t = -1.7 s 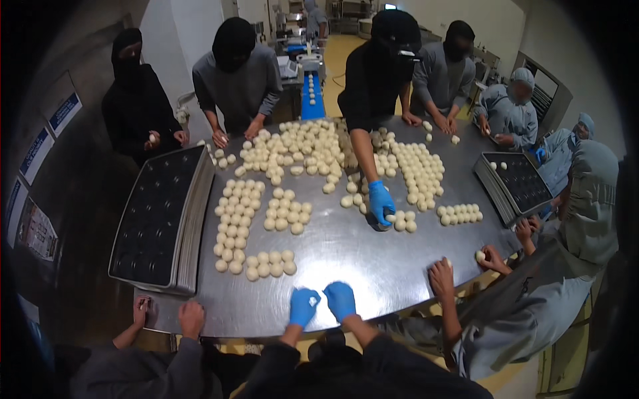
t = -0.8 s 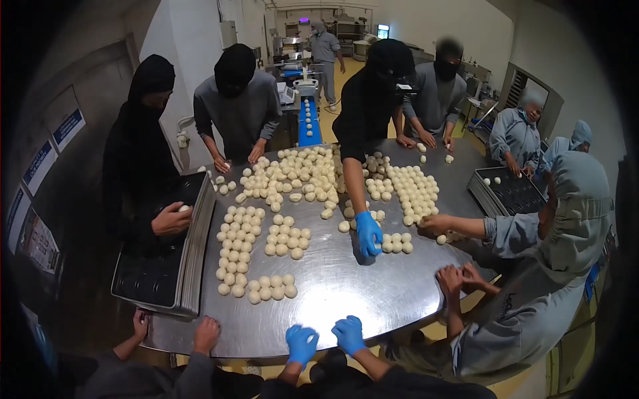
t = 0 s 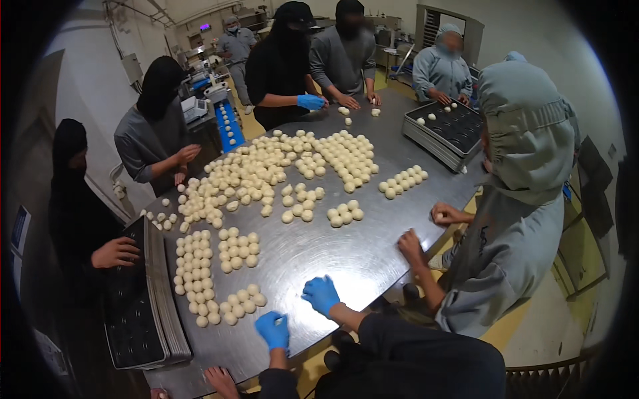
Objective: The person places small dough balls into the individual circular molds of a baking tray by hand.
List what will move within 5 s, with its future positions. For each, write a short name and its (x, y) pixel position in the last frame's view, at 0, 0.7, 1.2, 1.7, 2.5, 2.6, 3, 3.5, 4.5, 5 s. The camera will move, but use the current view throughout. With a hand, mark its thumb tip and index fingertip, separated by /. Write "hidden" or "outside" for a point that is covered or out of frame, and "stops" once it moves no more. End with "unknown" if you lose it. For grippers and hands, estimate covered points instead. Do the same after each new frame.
pale dough ball: (278, 322) (276, 329) (294, 339) (279, 321) (287, 341) (293, 337) (260, 347) (263, 346) (272, 297) (271, 297)
pale dough ball: hidden hidden hidden hidden hidden (322, 316) (284, 333) (281, 281) (264, 287) (264, 287)
pale dough ball: (288, 216) (288, 216) (288, 216) (288, 216) (288, 216) (288, 216) (288, 216) (288, 216) (285, 270) (284, 302)
pale dough ball: (307, 215) (307, 215) (307, 215) (307, 215) (307, 215) (307, 215) (307, 215) (307, 215) (297, 266) hidden
left hand: (289, 322)/(287, 325) (286, 328)/(284, 331) (293, 330)/(291, 331) (290, 324)/(287, 325) (292, 332)/(290, 331) (297, 333)/(294, 331) (265, 338)/(263, 336) (269, 338)/(267, 338) (292, 309)/(282, 305) (307, 320)/(303, 319)
right hand: (307, 301)/(310, 302) (309, 304)/(314, 303) (304, 312)/(308, 312) (308, 299)/(312, 300) (317, 307)/(322, 307) (317, 317)/(319, 314) (318, 318)/(312, 314) (276, 290)/(278, 281) (290, 274)/(293, 266) (313, 308)/(316, 301)

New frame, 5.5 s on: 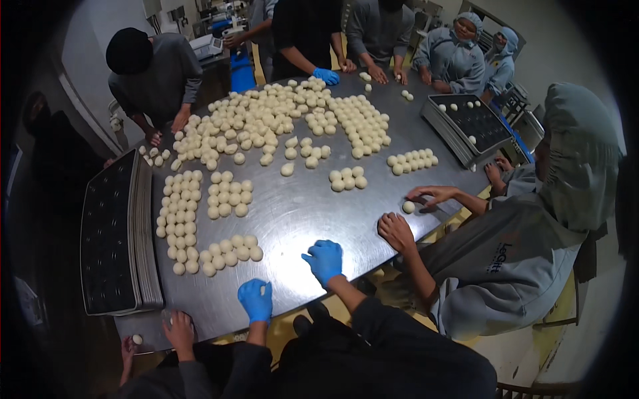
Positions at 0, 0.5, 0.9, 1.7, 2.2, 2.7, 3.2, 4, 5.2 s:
pale dough ball: (263, 290) (277, 309) (275, 290) (255, 298) (274, 289) (256, 307) (273, 293) (251, 296) (230, 306)
left hand: (271, 288)/(270, 290) (281, 300)/(278, 302) (277, 286)/(273, 287) (269, 297)/(265, 300) (279, 285)/(276, 286) (269, 294)/(266, 295) (278, 287)/(275, 287) (263, 294)/(261, 295) (234, 297)/(231, 294)
right hand: (304, 262)/(311, 262) (298, 284)/(301, 286) (285, 276)/(290, 277) (304, 270)/(308, 270) (286, 274)/(290, 275) (301, 278)/(305, 277) (284, 277)/(285, 277) (292, 275)/(298, 274) (265, 307)/(252, 297)

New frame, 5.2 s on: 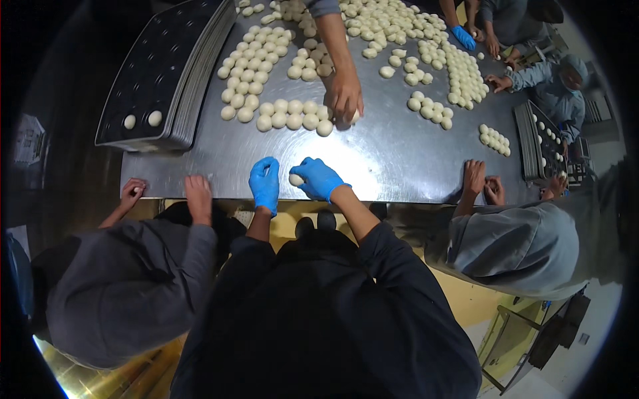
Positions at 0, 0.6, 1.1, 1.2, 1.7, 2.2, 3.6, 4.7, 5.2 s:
pale dough ball: (267, 171) (281, 170) (354, 133) stops
pale dough ball: (297, 179) (385, 119) (352, 120) stops
pale dough ball: (386, 72) (386, 72) (386, 72) (382, 79) (356, 125) hidden (310, 168) (290, 187) (316, 169)
pale dough ball: (394, 61) (394, 61) (394, 61) (394, 61) (359, 100) hidden hidden hidden hidden
left hand: (273, 164)/(271, 161) (287, 168)/(283, 167) (307, 170)/(299, 168) (306, 170)/(299, 168) (318, 151)/(314, 149) (326, 172)/(322, 165) (320, 175)/(315, 177) (308, 184)/(305, 187) (322, 169)/(316, 170)
right hand: (302, 187)/(294, 171) (370, 120)/(377, 122) (377, 78)/(395, 74) (376, 68)/(396, 65) (354, 104)/(354, 100) (354, 170)/(360, 166) (352, 166)/(352, 171) (353, 174)/(355, 177) (340, 166)/(341, 168)

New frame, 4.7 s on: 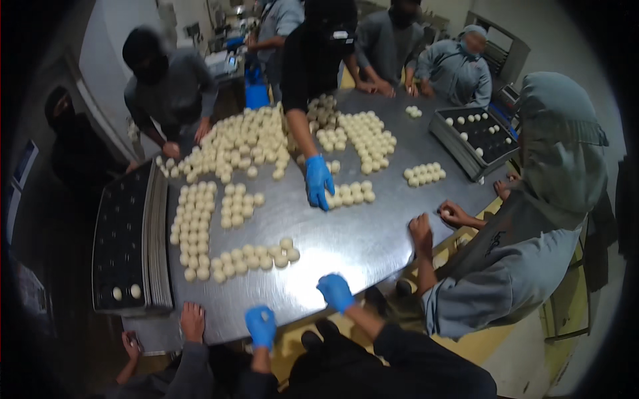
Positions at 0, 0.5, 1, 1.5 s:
pale dough ball: (266, 315) (282, 292) (263, 311) (281, 293)
left hand: (279, 307)/(278, 310) (286, 290)/(281, 293) (272, 307)/(273, 309) (287, 291)/(282, 291)
right hand: (314, 284)/(316, 285) (299, 282)/(301, 283) (314, 285)/(317, 287) (296, 281)/(299, 281)

